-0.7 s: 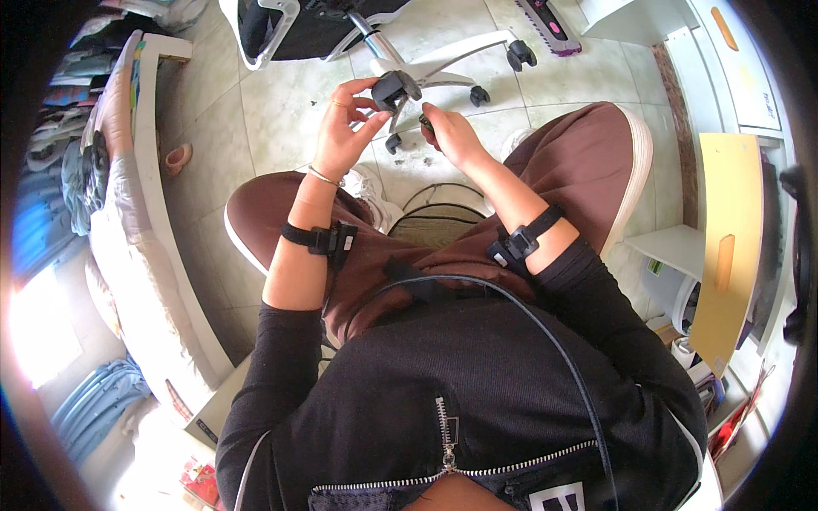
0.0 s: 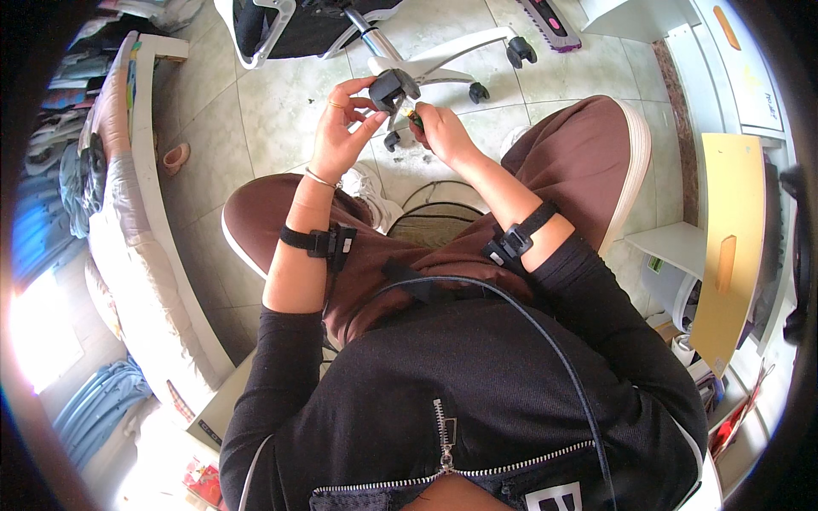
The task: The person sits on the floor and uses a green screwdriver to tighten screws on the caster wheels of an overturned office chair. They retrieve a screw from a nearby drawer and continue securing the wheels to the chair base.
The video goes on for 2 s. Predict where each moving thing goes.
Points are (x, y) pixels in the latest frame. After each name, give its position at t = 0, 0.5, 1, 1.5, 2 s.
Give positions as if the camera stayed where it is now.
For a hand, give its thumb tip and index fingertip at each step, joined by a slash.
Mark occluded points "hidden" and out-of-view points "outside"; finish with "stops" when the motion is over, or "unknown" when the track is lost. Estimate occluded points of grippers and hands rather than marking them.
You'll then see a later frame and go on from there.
left hand: (384, 116)/(373, 82) (386, 120)/(372, 81) (387, 126)/(369, 83) (368, 123)/(368, 87) (369, 127)/(369, 88)
right hand: (418, 104)/(417, 135) (427, 95)/(423, 124) (418, 100)/(417, 129) (429, 96)/(429, 125) (435, 88)/(416, 116)

